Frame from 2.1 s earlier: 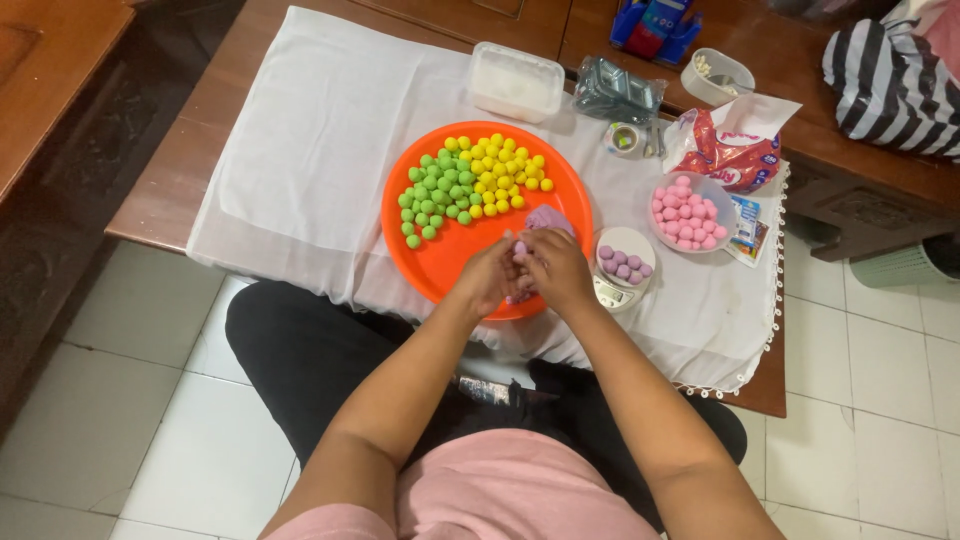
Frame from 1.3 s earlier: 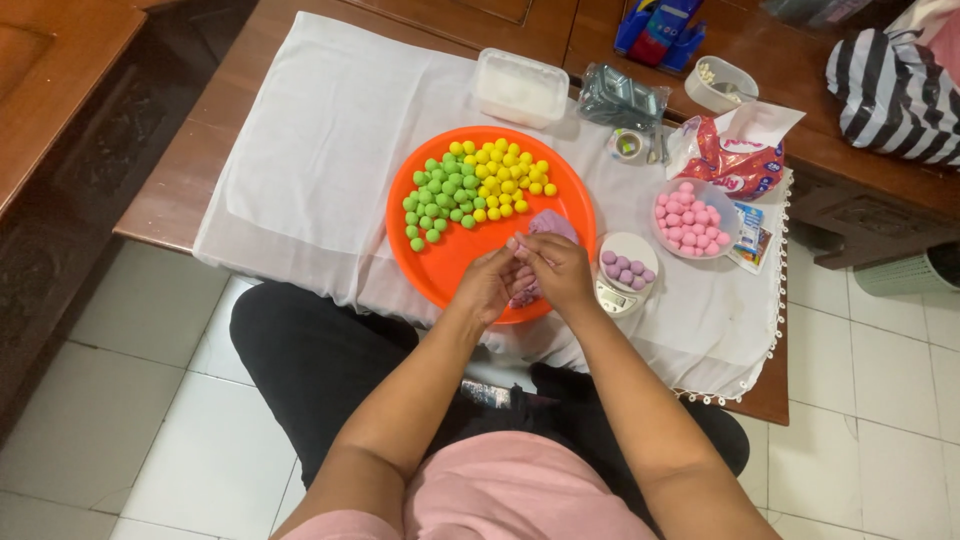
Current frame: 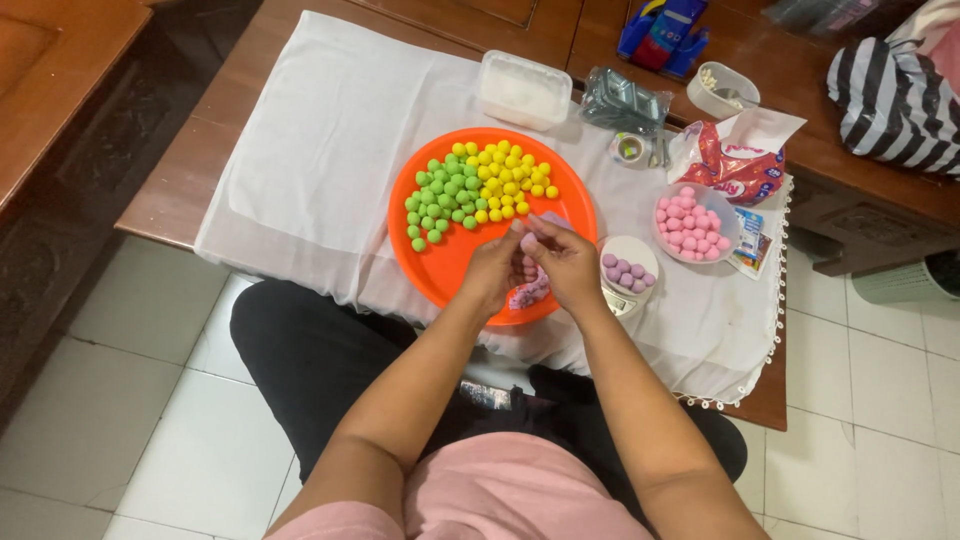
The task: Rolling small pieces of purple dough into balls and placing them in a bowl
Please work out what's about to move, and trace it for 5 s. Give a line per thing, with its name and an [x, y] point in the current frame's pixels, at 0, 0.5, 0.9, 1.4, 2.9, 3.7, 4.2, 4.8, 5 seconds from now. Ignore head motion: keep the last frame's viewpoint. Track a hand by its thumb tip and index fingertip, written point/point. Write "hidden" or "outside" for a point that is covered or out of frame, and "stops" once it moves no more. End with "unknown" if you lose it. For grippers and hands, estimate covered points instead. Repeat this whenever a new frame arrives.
left hand: [518, 223]/[525, 247] [524, 239]/[522, 244] [527, 238]/[527, 244] [529, 235]/[531, 246] [525, 239]/[528, 254] [520, 223]/[531, 249] [519, 227]/[528, 251] [530, 243]/[530, 255] [531, 243]/[531, 257]
right hand: [522, 247]/[530, 220] [521, 251]/[525, 232] [526, 249]/[527, 233] [524, 256]/[533, 229] [527, 254]/[527, 243] [524, 253]/[530, 226] [524, 254]/[529, 232] [529, 255]/[532, 237] [537, 254]/[536, 237]

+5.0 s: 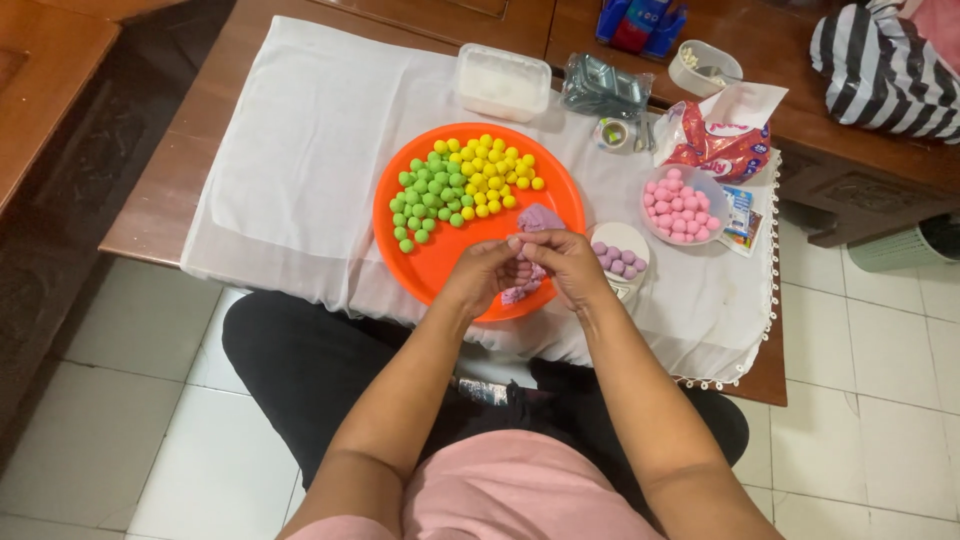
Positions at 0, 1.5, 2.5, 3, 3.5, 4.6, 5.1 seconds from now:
small purple dough ball: [519, 245] [609, 235] stops
left hand: [517, 238]/[518, 253] [486, 241]/[499, 256] [501, 244]/[502, 267] [505, 246]/[506, 271] [503, 248]/[504, 273] [510, 237]/[515, 278] [521, 264]/[523, 270]
right hand: [523, 250]/[522, 233] [605, 242]/[609, 234] [551, 272]/[551, 262] [536, 276]/[538, 261] [532, 288]/[535, 269] [539, 277]/[534, 261] [533, 256]/[546, 276]

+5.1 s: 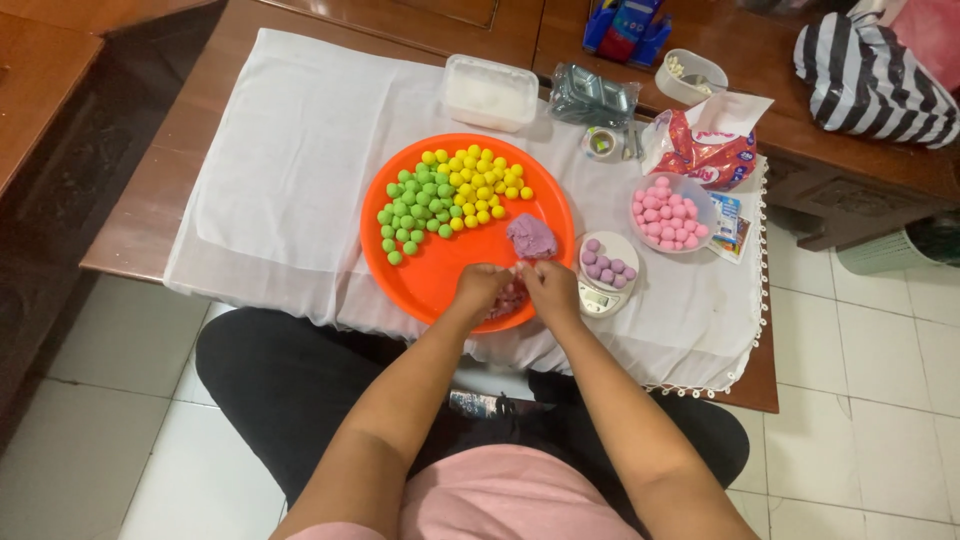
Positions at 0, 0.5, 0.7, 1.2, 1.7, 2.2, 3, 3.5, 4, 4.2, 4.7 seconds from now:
small purple dough piece: [519, 268] [515, 272] [524, 270] hidden hidden hidden [544, 264] [535, 269] [540, 266] [522, 274] [520, 278]
left hand: [510, 275]/[512, 282] [509, 265]/[512, 275] [500, 262]/[507, 283] [509, 259]/[518, 284] [504, 258]/[513, 281] [509, 272]/[509, 260] [494, 253]/[503, 277] [506, 277]/[508, 261] [501, 252]/[509, 263] [498, 248]/[509, 280] [517, 257]/[522, 291]
right hand: [521, 268]/[534, 288] [520, 272]/[537, 276] [521, 263]/[528, 287] [544, 253]/[542, 257] [543, 255]/[540, 259] [545, 256]/[541, 261] [547, 257]/[541, 264] [529, 267]/[532, 267] [537, 263]/[538, 258] [516, 277]/[518, 262] [518, 290]/[514, 279]

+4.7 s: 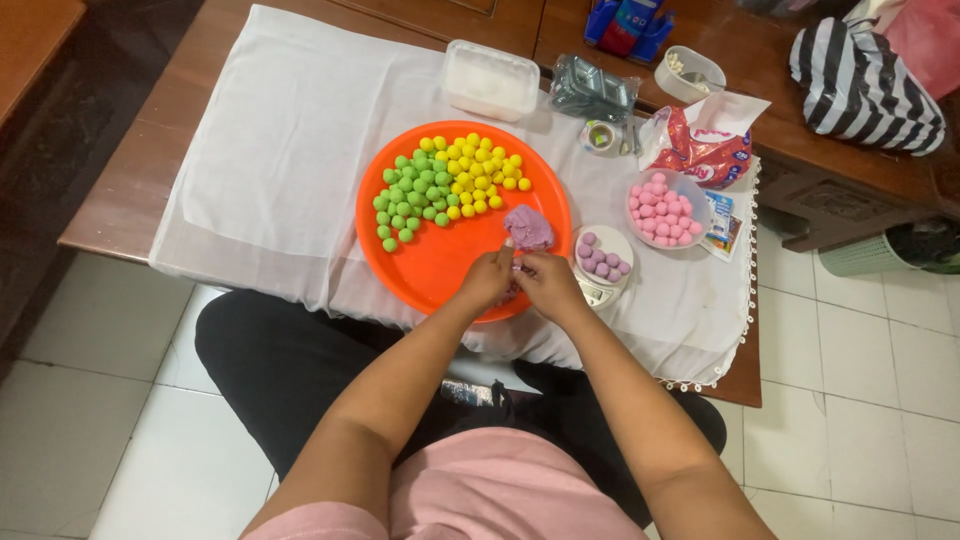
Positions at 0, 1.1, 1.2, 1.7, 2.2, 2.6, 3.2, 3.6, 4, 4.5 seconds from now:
small purple dough piece: [516, 264] [462, 264] [458, 264] [434, 253] [491, 278] [500, 275] [488, 268] [498, 271] [502, 270] [493, 257]
left hand: [515, 243]/[518, 277] [449, 237]/[454, 254] [452, 249]/[451, 241] [420, 230]/[434, 256] [478, 251]/[483, 269] [472, 254]/[485, 254] [479, 246]/[483, 248] [476, 239]/[484, 260] [488, 255]/[493, 246] [487, 239]/[489, 237]
right hand: [514, 276]/[511, 266] [486, 269]/[485, 260] [488, 270]/[486, 259] [459, 251]/[464, 260] [498, 280]/[501, 279] [499, 286]/[511, 287] [507, 279]/[504, 272] [505, 274]/[506, 278] [505, 273]/[513, 268] [515, 259]/[515, 252]

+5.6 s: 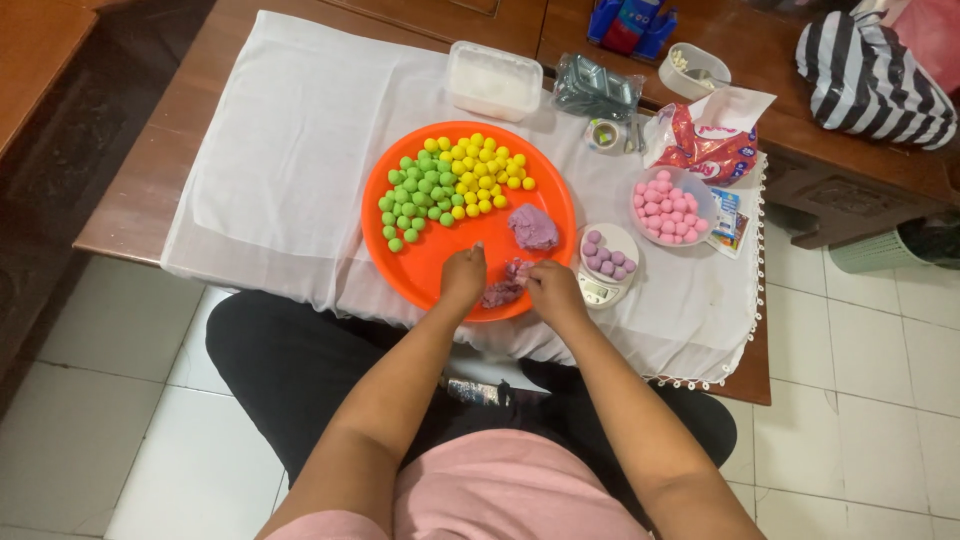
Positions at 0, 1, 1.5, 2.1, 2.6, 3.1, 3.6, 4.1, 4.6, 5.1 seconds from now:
small purple dough piece: [519, 272] [465, 262] [519, 255] [521, 247] [514, 246] stops
left hand: [477, 244]/[483, 270] [452, 231]/[465, 256] [513, 251]/[517, 254] [514, 237]/[517, 251] [505, 230]/[513, 254] [506, 233]/[510, 252] [500, 223]/[509, 249] [508, 237]/[507, 248] [511, 231]/[516, 245] [508, 226]/[514, 247]
right hand: [522, 282]/[522, 282] [504, 289]/[495, 281] [518, 266]/[516, 245] [511, 251]/[513, 231] [515, 252]/[516, 236] [509, 250]/[507, 236] [503, 252]/[506, 230] [507, 248]/[509, 234] stops

